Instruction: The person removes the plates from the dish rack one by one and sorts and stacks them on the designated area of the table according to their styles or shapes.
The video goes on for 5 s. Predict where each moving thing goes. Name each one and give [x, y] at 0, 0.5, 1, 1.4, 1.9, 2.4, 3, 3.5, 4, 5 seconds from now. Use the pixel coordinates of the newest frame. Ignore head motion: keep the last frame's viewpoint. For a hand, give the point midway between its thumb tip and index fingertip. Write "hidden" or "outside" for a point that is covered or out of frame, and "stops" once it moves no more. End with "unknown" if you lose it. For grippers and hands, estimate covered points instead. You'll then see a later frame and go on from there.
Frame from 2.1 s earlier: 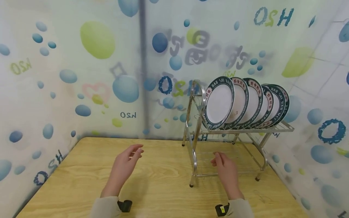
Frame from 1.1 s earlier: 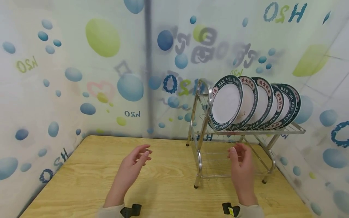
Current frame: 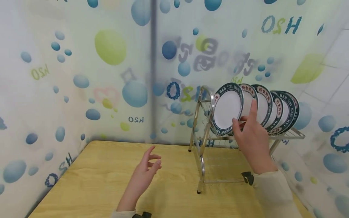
white plate with green lettered rim: [227, 109] [227, 109] [228, 108] [234, 104] [254, 99] [260, 105] [232, 123] [218, 135] [207, 141] [197, 146]
left hand: [156, 152] [163, 156] [166, 155] [168, 155] [170, 155] [170, 154] [169, 153] [173, 155] stops
right hand: [241, 110] [238, 105] [241, 103] [251, 98] [281, 101] [291, 114] [260, 131] [243, 142] [234, 145] [224, 147]

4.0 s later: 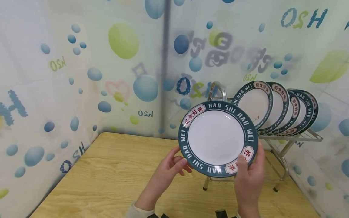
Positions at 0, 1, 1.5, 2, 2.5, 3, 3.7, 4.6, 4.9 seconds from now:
white plate with green lettered rim: [217, 139] [206, 143] [201, 144] [195, 144] [191, 144] [188, 142] [172, 139] [161, 139] [158, 138]
left hand: [183, 152] [180, 151] [174, 148] [168, 146] [162, 144] [159, 143] [146, 141] [139, 143] [139, 143]
right hand: [246, 145] [235, 146] [229, 145] [226, 146] [221, 147] [220, 147] [216, 149] [230, 146] [237, 143]

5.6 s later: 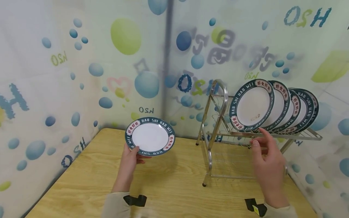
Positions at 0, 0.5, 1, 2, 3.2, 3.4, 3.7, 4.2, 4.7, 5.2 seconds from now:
white plate with green lettered rim: [150, 137] [145, 140] [137, 144] [125, 148] [123, 152] stops
left hand: [131, 141] [127, 145] [119, 150] [107, 156] [105, 159] [105, 159] [105, 159] [104, 164] [104, 166] [102, 163]
right hand: [255, 134] [266, 126] [272, 120] [271, 111] [267, 110] [267, 110] [268, 110] [270, 109] [273, 110] [273, 109]

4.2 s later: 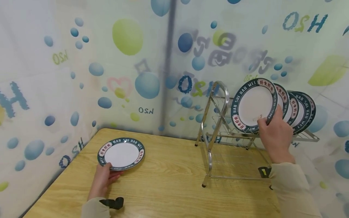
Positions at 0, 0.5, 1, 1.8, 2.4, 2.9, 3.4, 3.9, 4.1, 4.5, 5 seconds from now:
stained white plate with green lettered rim: [254, 106] [255, 106] [256, 105] [259, 103] [266, 100] [273, 100] [277, 102] [275, 104] [272, 105] [264, 110] [256, 116]
left hand: [103, 165] [103, 166] [101, 164] [100, 163] [94, 159] [99, 149] [108, 146] [117, 142] [119, 141] [123, 139] [128, 138]
right hand: [270, 111] [273, 111] [273, 111] [276, 111] [284, 109] [289, 114] [292, 118] [291, 121] [287, 122] [278, 128] [269, 136]

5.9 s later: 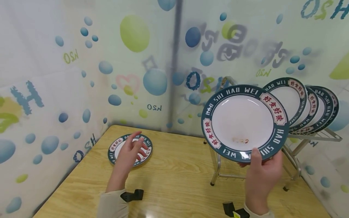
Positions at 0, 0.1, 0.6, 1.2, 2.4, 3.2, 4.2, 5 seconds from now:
stained white plate with green lettered rim: [244, 124] [242, 124] [235, 125] [222, 128] [204, 134] [193, 137] [187, 138] [182, 140]
left hand: [139, 135] [139, 134] [143, 135] [152, 137] [165, 141] [169, 146] [163, 143] [158, 141]
right hand: [258, 143] [255, 143] [247, 143] [237, 145] [220, 147] [210, 147] [206, 145] [208, 144]

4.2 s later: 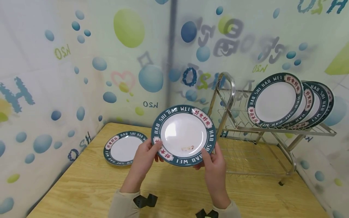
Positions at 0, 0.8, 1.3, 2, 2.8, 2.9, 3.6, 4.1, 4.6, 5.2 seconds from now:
stained white plate with green lettered rim: [184, 135] [179, 137] [173, 136] [162, 135] [149, 134] [149, 134] [140, 134] [138, 135] [134, 136] [133, 138]
left hand: [159, 141] [154, 138] [149, 138] [140, 137] [128, 137] [127, 138] [120, 138] [117, 140] [114, 141] [114, 143]
right hand: [203, 142] [204, 141] [207, 140] [220, 140] [249, 139] [253, 139] [277, 132] [294, 129] [301, 125] [297, 116]

